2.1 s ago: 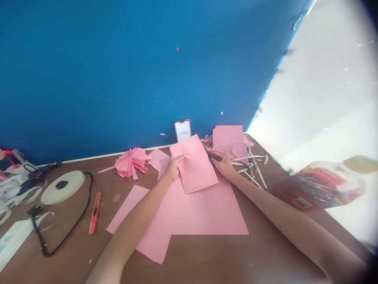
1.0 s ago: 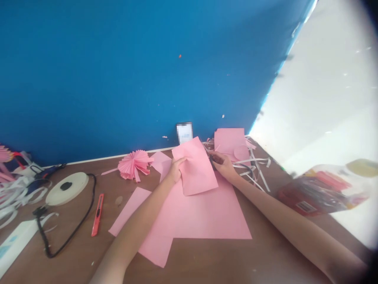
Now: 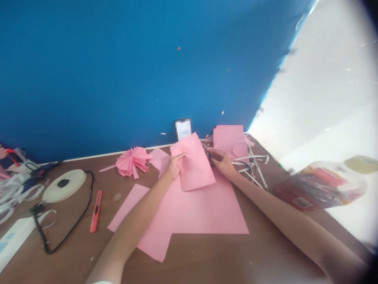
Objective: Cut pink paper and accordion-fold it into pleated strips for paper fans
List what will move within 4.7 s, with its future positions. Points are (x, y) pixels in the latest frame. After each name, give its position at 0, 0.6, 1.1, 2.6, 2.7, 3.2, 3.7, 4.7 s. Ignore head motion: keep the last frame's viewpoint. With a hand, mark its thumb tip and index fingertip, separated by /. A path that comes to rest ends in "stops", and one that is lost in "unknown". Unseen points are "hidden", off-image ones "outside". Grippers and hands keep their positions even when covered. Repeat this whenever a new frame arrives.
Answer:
small pink paper sheet: (193, 162) (193, 162) (193, 162) (191, 159) (191, 158) (189, 151) (202, 163) (169, 148)
black-handled scissors: (210, 155) (209, 154) (209, 154) (212, 151) (215, 150) (215, 151) (219, 151) (211, 155)
left hand: (184, 154)/(184, 149) (185, 155)/(184, 150) (185, 155)/(184, 150) (180, 158)/(178, 156) (180, 157)/(180, 153) (182, 153)/(179, 154) (198, 167)/(201, 160) (162, 145)/(164, 143)
right hand: (209, 158)/(206, 151) (210, 159)/(206, 151) (209, 159)/(205, 151) (212, 153)/(215, 145) (212, 152)/(218, 145) (214, 152)/(214, 150) (217, 151)/(216, 148) (214, 157)/(210, 152)

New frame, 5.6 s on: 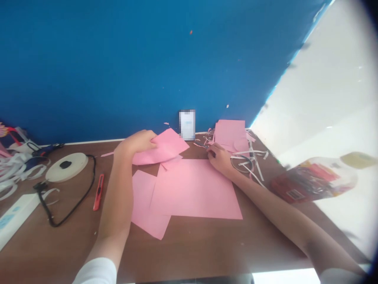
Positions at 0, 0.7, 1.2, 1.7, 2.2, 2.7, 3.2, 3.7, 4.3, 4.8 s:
small pink paper sheet: (162, 148) (189, 163) (195, 172) (196, 175) (198, 179) (195, 177) (201, 179) (191, 153) (189, 146) (183, 155)
left hand: (156, 147)/(150, 148) (187, 150)/(195, 152) (178, 151)/(187, 153) (196, 148)/(200, 149) (199, 159)/(195, 156) (200, 153)/(201, 149) (200, 153)/(197, 156) (189, 134)/(190, 135) (185, 154)/(184, 158) (180, 173)/(182, 173)
right hand: (212, 154)/(207, 153) (203, 149)/(202, 144) (205, 150)/(204, 150) (207, 147)/(207, 146) (205, 151)/(205, 151) (205, 150)/(205, 151) (205, 151)/(203, 146) (211, 141)/(208, 141) (209, 157)/(206, 159) (205, 171)/(204, 172)

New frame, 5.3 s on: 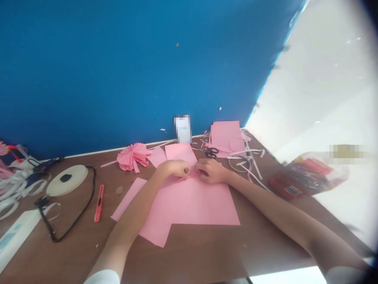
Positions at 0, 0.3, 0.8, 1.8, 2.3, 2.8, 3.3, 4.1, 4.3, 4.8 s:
left hand: (184, 179)/(185, 179) (181, 178)/(183, 178) (181, 178)/(183, 178) (181, 178)/(183, 177) (181, 178)/(182, 177) (181, 178)/(182, 177) (181, 178)/(182, 177) (181, 180)/(180, 179) (178, 179)/(178, 178) (173, 180)/(172, 178)

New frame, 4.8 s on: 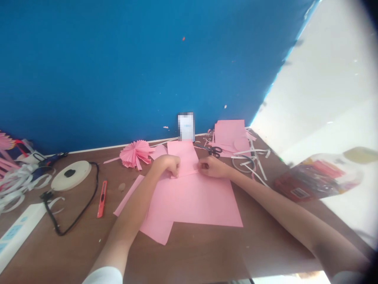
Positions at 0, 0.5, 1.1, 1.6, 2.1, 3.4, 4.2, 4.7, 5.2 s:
left hand: (175, 178)/(174, 176) (173, 179)/(172, 174) (173, 179)/(172, 173) (184, 180)/(175, 171) (177, 180)/(172, 174) (171, 175)/(176, 168) (185, 179)/(185, 172) (183, 171)/(182, 173) (183, 175)/(183, 175)
right hand: (203, 170)/(203, 172) (204, 169)/(200, 169) (198, 175)/(192, 175) (196, 178)/(188, 175) (206, 182)/(202, 183) (203, 176)/(199, 175) (199, 173)/(198, 173) (194, 172)/(197, 172) (195, 170)/(196, 171)

